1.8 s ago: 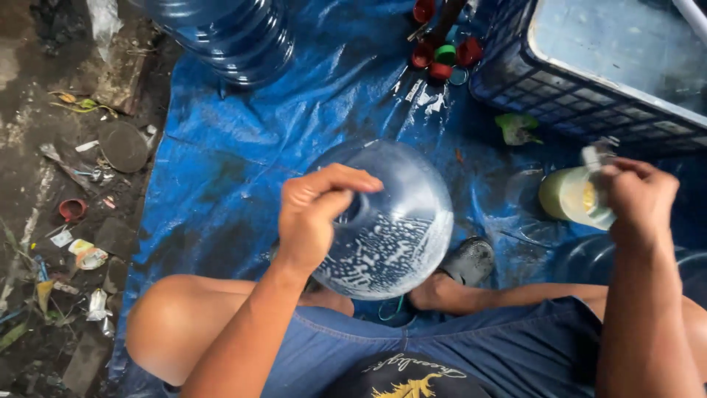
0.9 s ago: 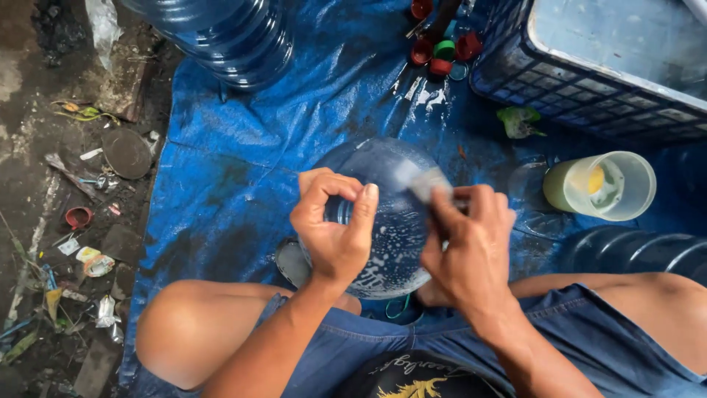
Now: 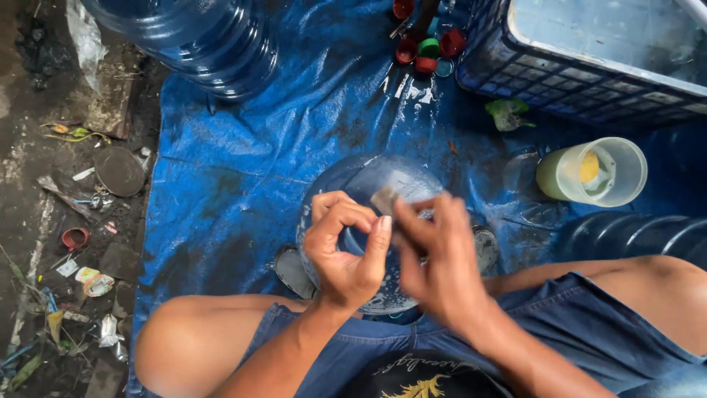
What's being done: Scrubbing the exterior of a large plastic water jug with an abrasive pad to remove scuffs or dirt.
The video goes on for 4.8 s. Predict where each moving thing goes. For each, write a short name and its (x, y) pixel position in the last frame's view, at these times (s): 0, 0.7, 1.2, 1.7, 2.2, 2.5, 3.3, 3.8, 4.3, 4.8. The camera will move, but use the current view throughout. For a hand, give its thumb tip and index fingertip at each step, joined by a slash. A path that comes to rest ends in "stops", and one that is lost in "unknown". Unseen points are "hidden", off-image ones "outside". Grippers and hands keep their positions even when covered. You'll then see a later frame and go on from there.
large blue plastic water jug: (376, 232) (362, 234) (350, 227) (348, 226) (351, 231) (350, 229) (343, 225) (340, 217) (338, 225) (344, 232)
small gray scrubbing brush: (390, 206) (427, 196) (412, 261) (423, 234) (420, 211) (418, 213) (415, 243) (372, 282) (392, 232) (384, 227)
left hand: (385, 214)/(373, 239) (353, 199)/(337, 222) (316, 192)/(312, 193) (318, 192)/(314, 191) (342, 204)/(333, 202) (335, 200)/(327, 198) (315, 188)/(306, 185) (295, 174)/(292, 169) (314, 186)/(310, 182) (332, 200)/(323, 197)
right hand: (408, 233)/(400, 206) (436, 228)/(429, 204) (423, 269)/(419, 250) (431, 253)/(428, 233) (439, 229)/(428, 211) (434, 247)/(418, 224) (417, 258)/(416, 246) (390, 300)/(383, 287) (402, 249)/(392, 239) (421, 260)/(393, 227)

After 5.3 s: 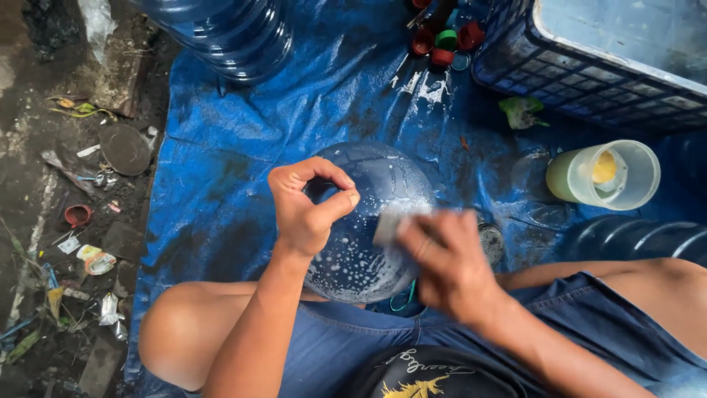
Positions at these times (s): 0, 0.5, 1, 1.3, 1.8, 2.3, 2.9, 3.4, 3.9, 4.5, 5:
small gray scrubbing brush: (391, 229) (397, 174) (383, 182) (398, 221) (433, 259) (431, 240) (399, 274) (432, 224) (381, 259) (418, 198) (401, 165)
left hand: (359, 193)/(352, 191) (375, 192)/(355, 141) (376, 203)/(357, 138) (360, 204)/(347, 150) (350, 178)/(341, 179) (336, 175)/(325, 170) (329, 169)/(318, 162) (338, 178)/(328, 171) (351, 197)/(343, 195) (368, 203)/(357, 198) (382, 212)/(368, 203)
right hand: (427, 257)/(401, 226) (404, 209)/(395, 175) (401, 212)/(389, 179) (428, 239)/(407, 214) (440, 269)/(444, 251) (434, 258)/(434, 247) (420, 281)/(413, 269) (440, 250)/(436, 228) (412, 263)/(401, 249) (427, 246)/(421, 199) (413, 216)/(399, 173)

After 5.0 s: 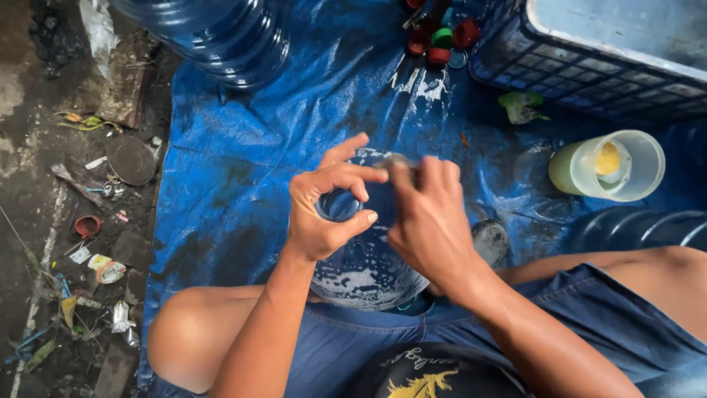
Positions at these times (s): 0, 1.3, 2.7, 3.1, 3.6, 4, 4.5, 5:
large blue plastic water jug: (369, 230) (359, 217) (368, 221) (365, 221) (370, 220) (371, 215) (367, 218) (368, 225)
small gray scrubbing brush: (398, 168) (431, 248) (386, 269) (415, 258) (446, 225) (443, 211) (404, 271) (417, 227)
left hand: (380, 215)/(366, 206) (332, 188)/(325, 179) (354, 209)/(349, 201) (346, 206)/(337, 196) (344, 176)/(337, 175) (345, 184)/(334, 178) (338, 194)/(330, 186) (356, 207)/(339, 197)
right hand: (412, 218)/(396, 175) (435, 259)/(435, 241) (428, 298)/(402, 260) (446, 272)/(428, 248) (446, 250)/(452, 225) (450, 241)/(450, 220) (436, 286)/(423, 263) (445, 251)/(418, 219)

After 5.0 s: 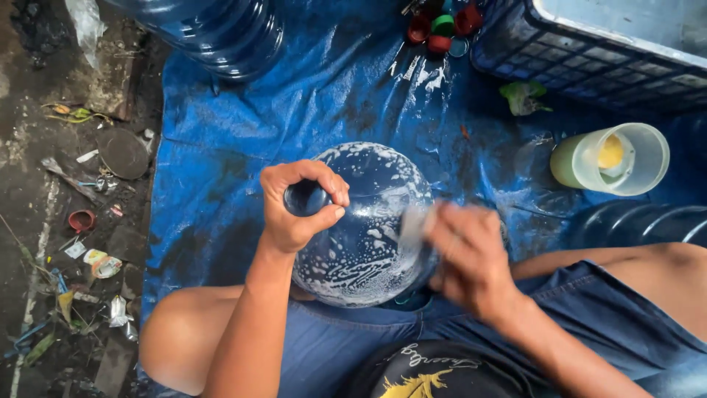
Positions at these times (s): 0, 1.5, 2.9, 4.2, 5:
small gray scrubbing brush: (415, 226) (420, 193) (402, 263) (425, 218) (419, 188)
left hand: (351, 206)/(334, 195) (348, 212)/(338, 200) (339, 187)/(315, 175) (319, 174)/(296, 158) (338, 189)/(319, 172)
right hand: (444, 250)/(416, 218) (428, 251)/(421, 197) (434, 265)/(425, 252) (429, 239)/(424, 229) (447, 221)/(420, 190)

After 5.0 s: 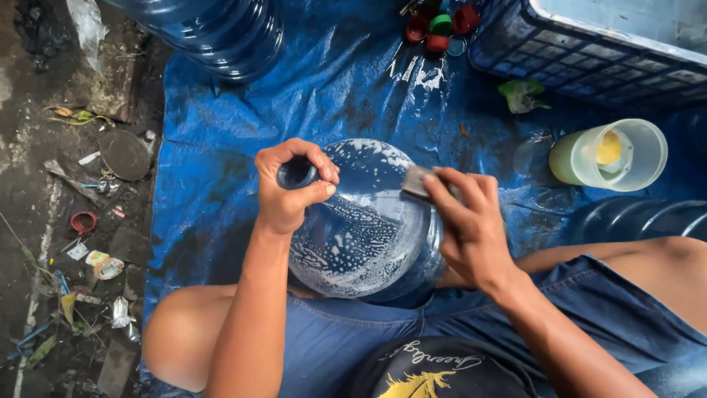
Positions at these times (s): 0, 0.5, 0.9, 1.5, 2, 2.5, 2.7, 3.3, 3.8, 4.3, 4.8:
large blue plastic water jug: (366, 221) (361, 216) (350, 214) (366, 224) (370, 224) (375, 233) (366, 225) (384, 182) (376, 178) (376, 218) (385, 225)
small gray scrubbing brush: (419, 185) (387, 232) (403, 253) (433, 187) (416, 171) (378, 158) (398, 146) (608, 162) (620, 140) (426, 204) (452, 210)
left hand: (339, 187)/(319, 170) (328, 186)/(308, 168) (312, 183)/(293, 165) (335, 193)/(315, 172) (351, 195)/(334, 180) (371, 200)/(369, 190) (350, 188)/(343, 177) (303, 177)/(290, 148) (289, 171)/(270, 158) (303, 265)/(267, 246) (316, 277)/(291, 267)
right hand: (447, 217)/(420, 186) (432, 250)/(404, 229) (418, 258)/(415, 246) (441, 209)/(435, 186) (450, 200)/(425, 175) (395, 168)/(373, 145) (418, 160)/(385, 145) (597, 161)/(630, 156) (617, 142)/(645, 148) (436, 228)/(437, 201) (457, 234)/(456, 204)

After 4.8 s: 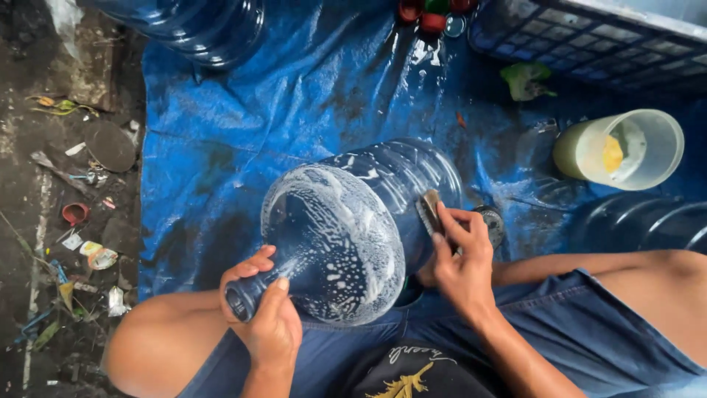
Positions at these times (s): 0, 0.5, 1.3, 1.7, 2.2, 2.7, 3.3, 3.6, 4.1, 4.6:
large blue plastic water jug: (357, 230) (352, 226) (344, 216) (342, 218) (339, 218) (336, 206) (336, 202) stops
small gray scrubbing brush: (431, 213) (411, 232) (401, 217) (414, 232) (412, 238) (388, 236) (405, 200) (400, 199) (381, 222) (401, 225)
left hand: (282, 285)/(254, 276) (276, 250)/(254, 239) (272, 225)/(244, 214) (265, 225)/(237, 213) (251, 224)/(237, 208) (236, 188)/(212, 185) (255, 192)/(226, 203) (250, 191)/(223, 202) (255, 184)/(228, 195) (240, 186)/(225, 198)
right hand: (436, 239)/(435, 207) (415, 254)/(422, 223) (398, 242)/(406, 210) (407, 250)/(418, 222) (411, 252)/(422, 220) (385, 257)/(397, 226) (394, 226)/(405, 198) (392, 227)/(403, 198) (377, 241)/(387, 211) (387, 246)/(406, 219)

